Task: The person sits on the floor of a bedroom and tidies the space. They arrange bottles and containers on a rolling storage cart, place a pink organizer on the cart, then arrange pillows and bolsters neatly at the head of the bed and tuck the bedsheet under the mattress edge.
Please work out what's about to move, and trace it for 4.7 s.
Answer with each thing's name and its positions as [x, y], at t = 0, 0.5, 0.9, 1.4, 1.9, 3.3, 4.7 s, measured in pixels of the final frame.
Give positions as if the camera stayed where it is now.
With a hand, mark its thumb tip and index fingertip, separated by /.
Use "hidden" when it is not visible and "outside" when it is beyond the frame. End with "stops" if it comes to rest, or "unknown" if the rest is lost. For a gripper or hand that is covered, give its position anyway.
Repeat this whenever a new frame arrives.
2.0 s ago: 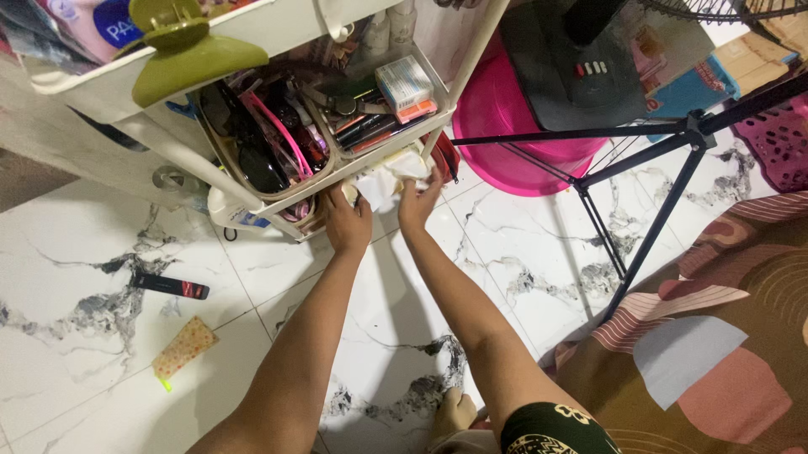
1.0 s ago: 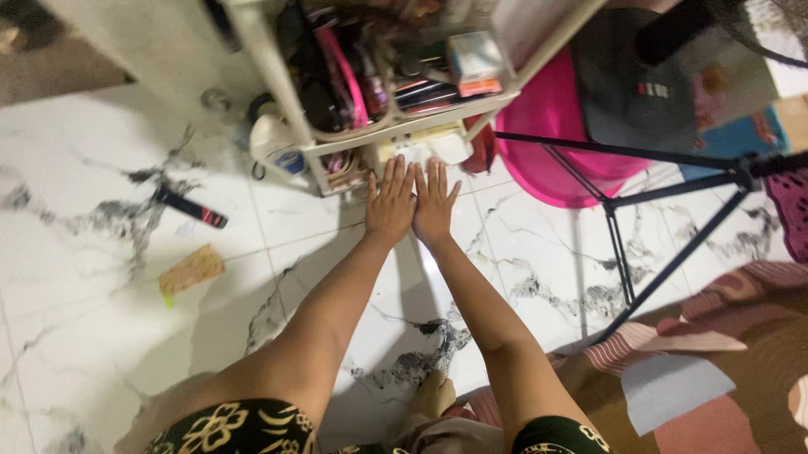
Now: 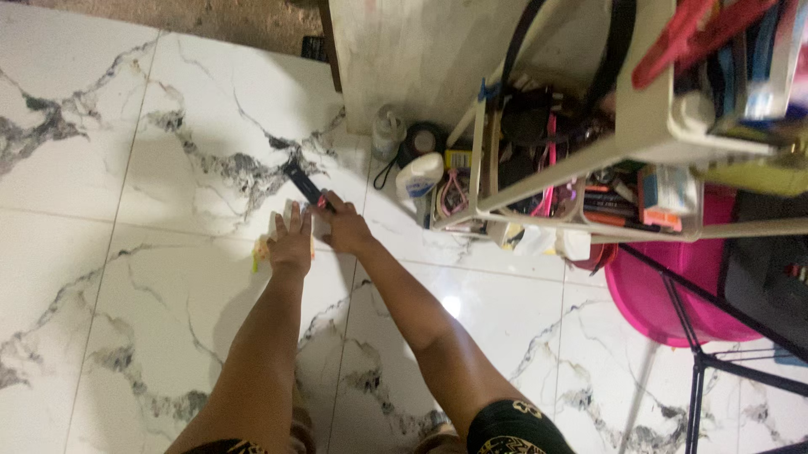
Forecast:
slim black and red box: [307, 188] [318, 182] [309, 145] [280, 136] [267, 139] stops
beige patterned packet: [263, 250] [293, 241] [300, 162] [244, 162] [255, 160] stops
left hand: [301, 246]/[308, 208] [326, 215]/[327, 215] [293, 141]/[296, 137] [273, 138]/[253, 107] [359, 198]/[363, 190] [558, 359]/[594, 349] outside
right hand: [328, 243]/[312, 207] [331, 220]/[328, 189] [311, 165]/[315, 151] [285, 169]/[286, 148] [364, 203]/[366, 198] [552, 383]/[566, 399] outside

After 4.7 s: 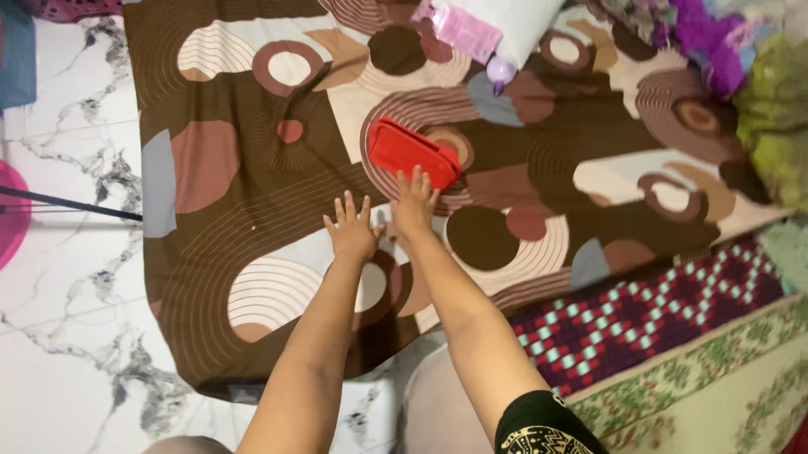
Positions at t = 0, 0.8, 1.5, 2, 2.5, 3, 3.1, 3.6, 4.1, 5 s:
red zipper pouch: [413, 154] [382, 186] [370, 181] [359, 191] [340, 213] [245, 247] [202, 264] [176, 424] [120, 397] [66, 354]
left hand: [383, 228]/[365, 197] [360, 213]/[343, 209] [343, 188]/[338, 186] [306, 172]/[301, 158] [304, 183]/[303, 175] [244, 203]/[244, 221] [208, 220]/[215, 231] [139, 321]/[161, 319] [80, 314]/[90, 322] [18, 375]/[47, 367]
right hand: [395, 203]/[402, 170] [369, 237]/[367, 231] [366, 174]/[383, 158] [384, 170]/[378, 166] [341, 160]/[340, 128] [227, 189]/[205, 180] [194, 212]/[174, 206] [147, 344]/[145, 353] [101, 328]/[95, 331] [165, 306]/[151, 293]

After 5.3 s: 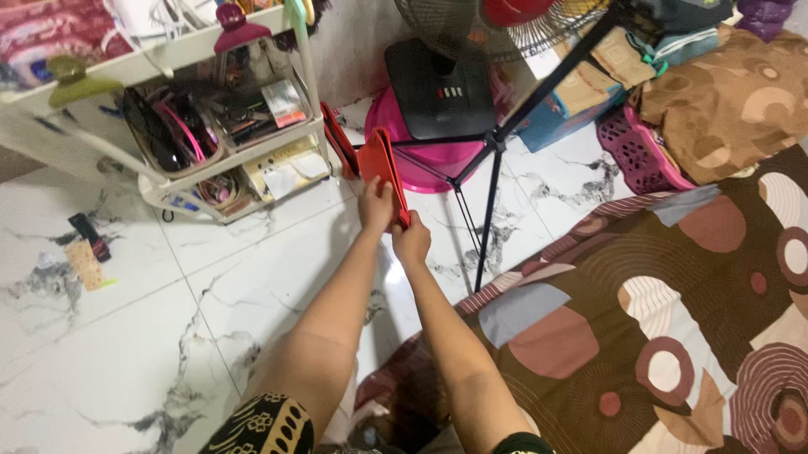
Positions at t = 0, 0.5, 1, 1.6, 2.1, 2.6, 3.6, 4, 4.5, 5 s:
red zipper pouch: [383, 177] [328, 129] [322, 131] [311, 115] stops
left hand: [388, 182]/[377, 175] [350, 151]/[340, 150] [333, 154]/[331, 157] [368, 173]/[350, 160] [448, 259]/[454, 235] [452, 333]/[463, 306] [459, 347]/[484, 330] [466, 364]/[490, 348] [477, 364]/[490, 339] [512, 368]/[525, 352]
right hand: [397, 221]/[404, 218] [354, 165]/[360, 159] [336, 168]/[345, 154] [360, 206]/[371, 195] [453, 271]/[472, 261] [459, 337]/[475, 328] [475, 369]/[501, 356] [472, 371]/[502, 363] [470, 365]/[498, 354] [512, 374]/[523, 362]

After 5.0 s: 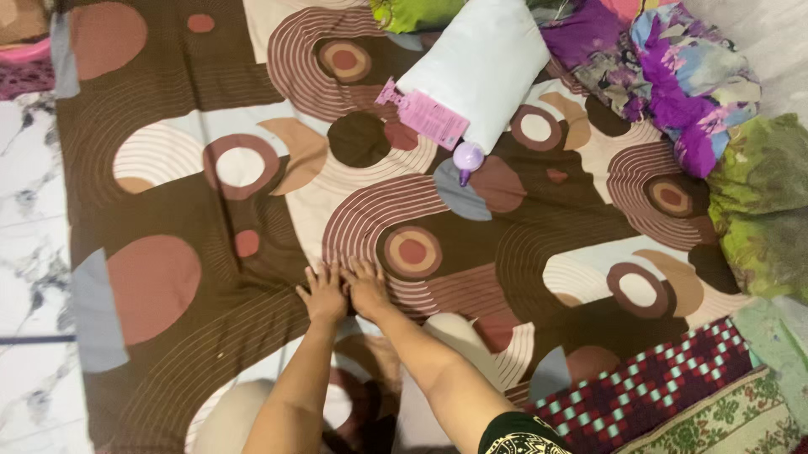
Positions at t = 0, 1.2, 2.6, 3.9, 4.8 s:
round purple spray bottle: [467, 158] [454, 150] [337, 248] outside outside
left hand: [345, 285]/[335, 261] [417, 223]/[408, 196] [327, 249]/[310, 244] [264, 340]/[258, 326] outside
right hand: [349, 288]/[342, 270] [430, 195]/[426, 188] [359, 245]/[356, 244] [282, 333]/[278, 328] outside

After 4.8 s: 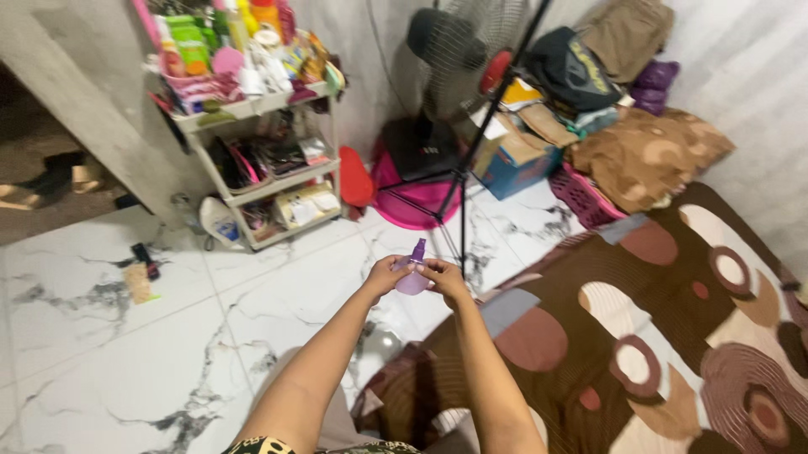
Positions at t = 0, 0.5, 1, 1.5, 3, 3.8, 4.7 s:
round purple spray bottle: [412, 274] [336, 191] [299, 127] [284, 104] [250, 105] [238, 104] [234, 124]
small white-capped spray bottle: [169, 53] [169, 53] [169, 53] [230, 100] [213, 102] [196, 95] [161, 79]
left hand: [412, 265]/[410, 258] [340, 190]/[341, 182] [311, 136]/[307, 123] [275, 142]/[273, 143] [250, 133]/[235, 122] [238, 125]/[226, 117] [210, 107]/[195, 97]
right hand: [419, 266]/[419, 263] [347, 187]/[346, 182] [306, 119]/[308, 115] [294, 102]/[297, 94] [250, 97]/[266, 91] [241, 100]/[253, 94] [232, 130]/[249, 119]

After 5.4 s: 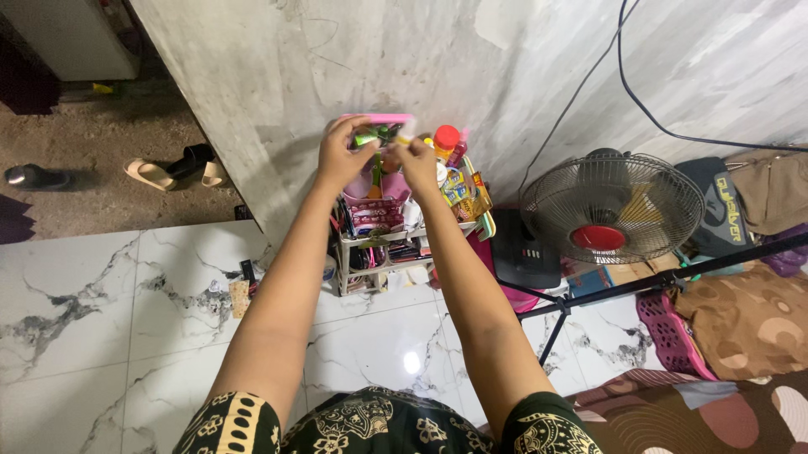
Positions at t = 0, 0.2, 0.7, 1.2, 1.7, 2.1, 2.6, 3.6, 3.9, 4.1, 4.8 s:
round purple spray bottle: [359, 184] [367, 187] [366, 187] [360, 169] [357, 157] [353, 165] stops
small white-capped spray bottle: [404, 136] [409, 150] [389, 154] [425, 145] [392, 160] [370, 165] [355, 169] [389, 150] [398, 163] [394, 171] hidden
green toiletry tube: hidden hidden hidden [391, 156] [364, 178] [353, 183] stops
left hand: [379, 150]/[372, 121] [373, 176]/[377, 145] [375, 179]/[377, 162] [365, 155]/[358, 141] [358, 163]/[356, 148] [351, 159]/[345, 160] [341, 173]/[337, 169] [395, 158]/[392, 142] [403, 171]/[402, 154] [395, 177]/[394, 163] [402, 171]/[399, 161]
right hand: [392, 146]/[391, 153] [396, 156]/[401, 157] [383, 169]/[390, 158] [404, 155]/[413, 145] [378, 179]/[382, 163] [363, 178]/[369, 162] [347, 187]/[357, 170] [408, 163]/[405, 154] [438, 149]/[433, 151] [431, 164]/[425, 168] [448, 177]/[447, 171]

